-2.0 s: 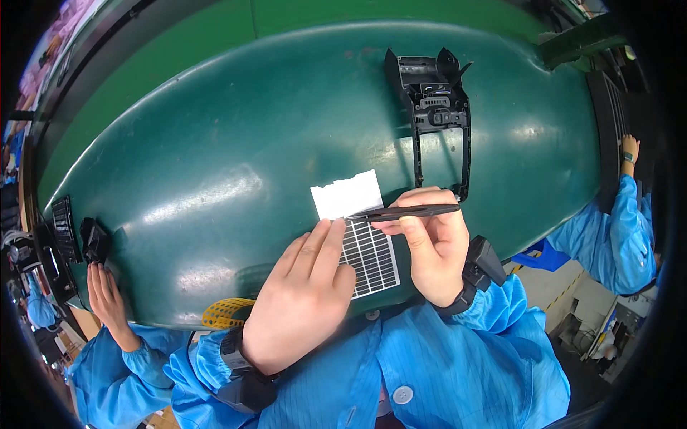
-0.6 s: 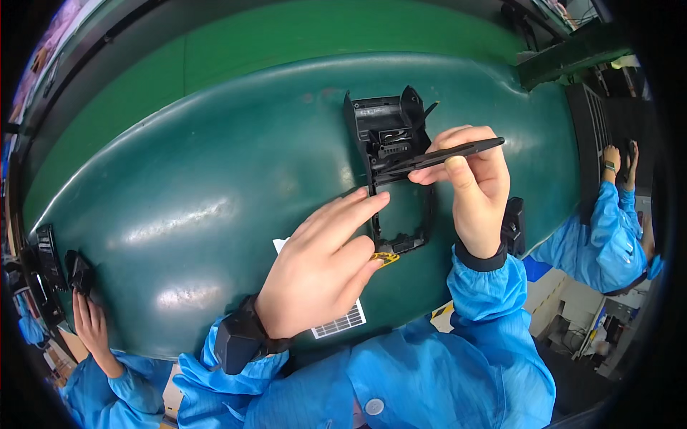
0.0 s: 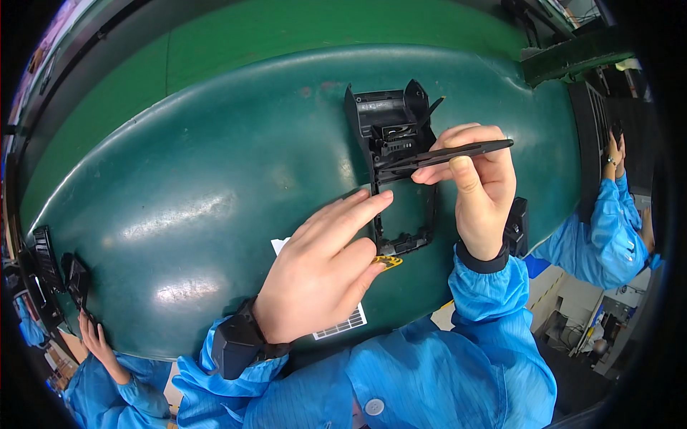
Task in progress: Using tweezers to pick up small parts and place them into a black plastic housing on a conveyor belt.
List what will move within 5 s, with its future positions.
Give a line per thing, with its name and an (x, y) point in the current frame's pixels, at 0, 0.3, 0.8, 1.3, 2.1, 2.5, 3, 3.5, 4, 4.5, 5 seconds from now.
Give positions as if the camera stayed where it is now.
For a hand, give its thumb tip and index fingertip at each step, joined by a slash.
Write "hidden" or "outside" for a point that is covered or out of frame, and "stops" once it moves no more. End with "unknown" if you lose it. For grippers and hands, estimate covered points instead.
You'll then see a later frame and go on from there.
black tweezers: (447, 156) (447, 156) (452, 189) (474, 197) (437, 216) (434, 214) (477, 166) (456, 150) stops
yellow perforated sticker sheet: (388, 261) (386, 262) (389, 265) (340, 257) (341, 278) (341, 278) (376, 262) (380, 266) stops
right hand: (457, 155)/(453, 135) (455, 157)/(452, 137) (440, 191)/(452, 172) (484, 203)/(485, 177) (463, 219)/(450, 194) (462, 215)/(451, 193) (510, 167)/(496, 146) (474, 146)/(469, 127) (471, 146)/(463, 128) stops

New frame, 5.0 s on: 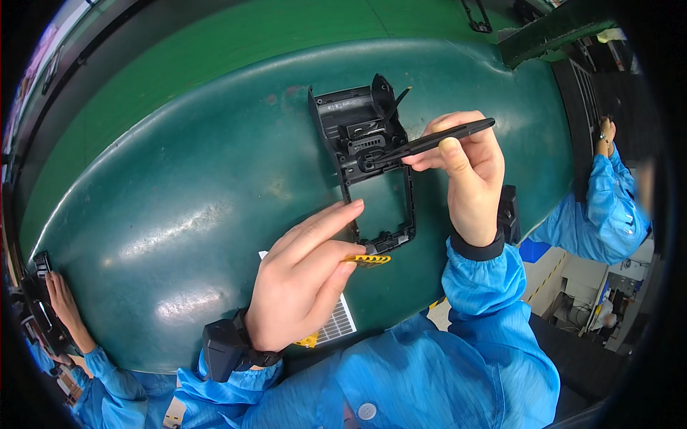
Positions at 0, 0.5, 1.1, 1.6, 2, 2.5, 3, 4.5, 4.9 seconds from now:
black tweezers: (433, 142) (454, 203) (448, 217) (443, 229) (439, 238) (353, 262) (360, 261) (425, 221) (405, 159)
yellow perforated sticker sheet: (370, 258) (373, 256) (294, 286) (162, 298) (262, 385) (302, 326) (302, 323) (285, 330) (293, 305)
black plastic housing: (373, 160) (378, 160) (322, 155) (134, 220) (64, 306) stops
black plastic housing: (474, 13) (474, 13) outside (411, 74) (379, 142) (379, 142) (379, 142) (379, 142) (368, 138)
right hand: (444, 139)/(440, 120) (435, 195)/(457, 176) (465, 15)/(473, 16) (435, 110)/(445, 111) (468, 217)/(420, 217) (352, 272)/(346, 253) (354, 272)/(357, 254) (423, 227)/(427, 206) (420, 161)/(416, 145)

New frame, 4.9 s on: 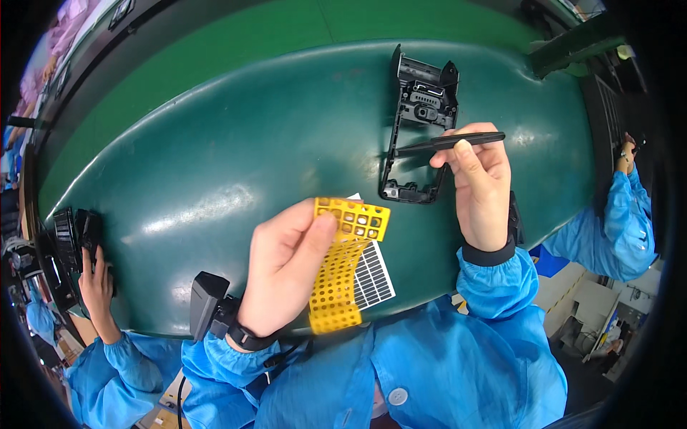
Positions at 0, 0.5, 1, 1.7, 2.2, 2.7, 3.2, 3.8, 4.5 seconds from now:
black tweezers: (451, 143) (462, 174) (463, 147) (461, 151) (464, 157) (447, 184) (419, 194) (474, 147) (471, 142)
yellow perforated sticker sheet: (341, 263) (396, 254) (372, 260) (370, 261) (359, 270) (348, 259) (345, 265) (349, 270) (353, 270)
white sheet of black strips: (367, 268) (365, 278) (378, 280) stops
black plastic housing: (422, 120) (419, 151) stops
left hand: (331, 218)/(355, 211) (380, 248)/(365, 253) (369, 245)/(375, 238) (370, 240)/(379, 232) (365, 238)/(369, 234) (342, 217)/(351, 214) (346, 222)/(355, 215) (349, 230)/(359, 227) (359, 231)/(368, 224)
right hand: (464, 144)/(460, 132) (475, 172)/(467, 160) (467, 151)/(473, 133) (463, 159)/(471, 140) (458, 166)/(469, 146) (455, 190)/(464, 167) (428, 198)/(434, 173) (495, 149)/(491, 134) (483, 141)/(483, 127)

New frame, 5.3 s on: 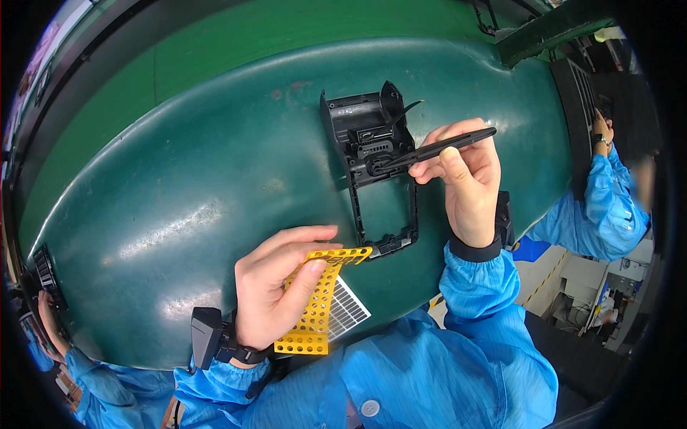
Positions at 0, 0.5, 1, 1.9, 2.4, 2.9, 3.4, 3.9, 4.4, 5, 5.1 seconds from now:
black tweezers: (435, 150) (439, 155) (438, 200) (440, 202) (445, 194) (463, 128) (456, 136) (450, 142) (406, 238) (373, 234) (372, 234)
yellow perforated sticker sheet: (319, 300) (319, 302) (320, 303) (382, 251) (384, 250) (344, 290) (222, 288) (315, 359) (308, 329) (318, 313) (319, 313)
white sheet of black strips: (343, 307) (343, 307) (343, 307) (343, 307) (343, 307) (343, 307) (343, 307) (325, 291) (332, 268) (340, 262) (340, 262)
black plastic housing: (372, 166) (372, 166) (372, 166) (377, 163) (380, 162) (373, 162) (224, 165) (150, 195) stops
black plastic housing: (484, 15) (484, 15) (484, 15) (484, 15) (484, 15) (484, 15) outside (374, 116) (376, 128) stops
right hand: (447, 150)/(444, 134) (442, 158)/(443, 139) (408, 197)/(433, 187) (413, 197)/(435, 188) (423, 193)/(440, 183) (467, 126)/(464, 112) (455, 14)/(462, 14) (430, 145)/(433, 141) (415, 236)/(389, 235) (369, 243)/(362, 225) (369, 243)/(362, 225)

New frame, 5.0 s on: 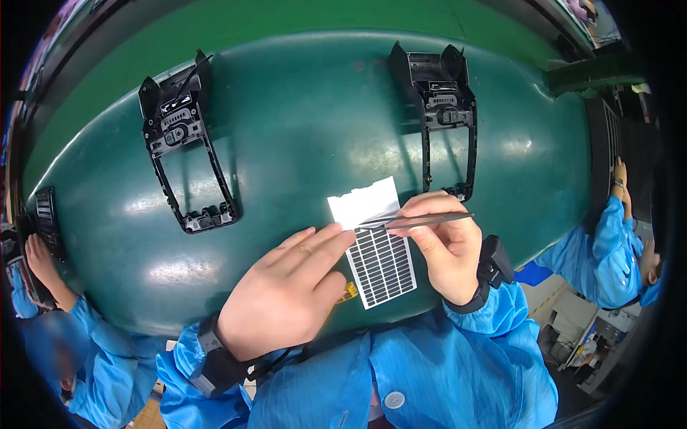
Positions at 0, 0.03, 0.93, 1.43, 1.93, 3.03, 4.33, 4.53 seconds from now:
black tweezers: (415, 221) (415, 221) (424, 214) (498, 128) (487, 127) (465, 153) (436, 199) (437, 204)
yellow perforated sticker sheet: (347, 292) (347, 291) (225, 301) (293, 272) (418, 259) (347, 247) (371, 266) (372, 267)
black plastic housing: (441, 120) (441, 120) (441, 120) (439, 125) (440, 123) (452, 144) stops
left hand: (331, 295)/(321, 289) (332, 295)/(321, 289) (341, 286)/(338, 269) (420, 241)/(413, 233) (401, 263)/(389, 255) (350, 193)/(353, 182) (372, 222)/(364, 212) (373, 231)/(362, 225)
right hand: (410, 229)/(408, 211) (410, 229)/(408, 211) (419, 222)/(416, 206) (506, 131)/(503, 112) (482, 131)/(482, 111) (452, 152)/(465, 149) (387, 220)/(398, 207) (387, 226)/(399, 211)

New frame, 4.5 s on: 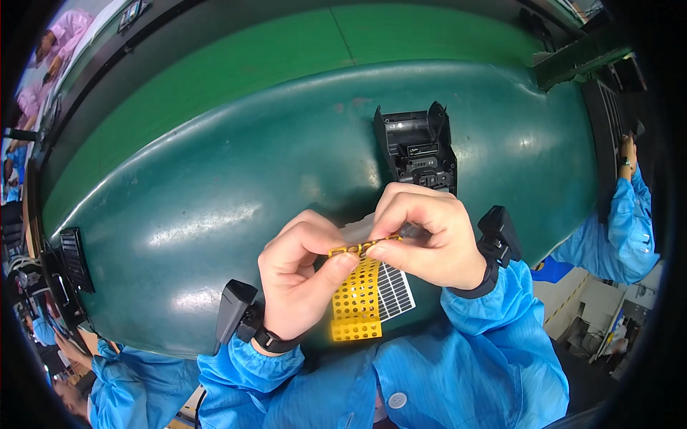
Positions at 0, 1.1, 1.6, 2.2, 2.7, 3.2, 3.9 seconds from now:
black tweezers: (415, 230) (414, 224) (469, 189) (442, 197) (446, 198) (489, 174) (472, 169)
yellow perforated sticker sheet: (356, 292) (355, 284) (353, 278) (351, 280) (355, 281) (372, 317) (369, 317)
black plastic housing: (421, 169) (421, 169) (421, 169) (421, 169) (421, 169) (423, 183) (419, 177)
left hand: (356, 260)/(345, 256) (352, 246)/(351, 238) (336, 234)/(334, 230) (335, 241)/(332, 232) (339, 243)/(336, 233) (388, 279)/(389, 273) (388, 279)/(386, 271)
right hand: (369, 254)/(380, 240) (373, 240)/(379, 228) (477, 189)/(449, 183) (433, 212)/(436, 182) (437, 215)/(439, 185) (496, 177)/(489, 161) (473, 172)/(471, 155)

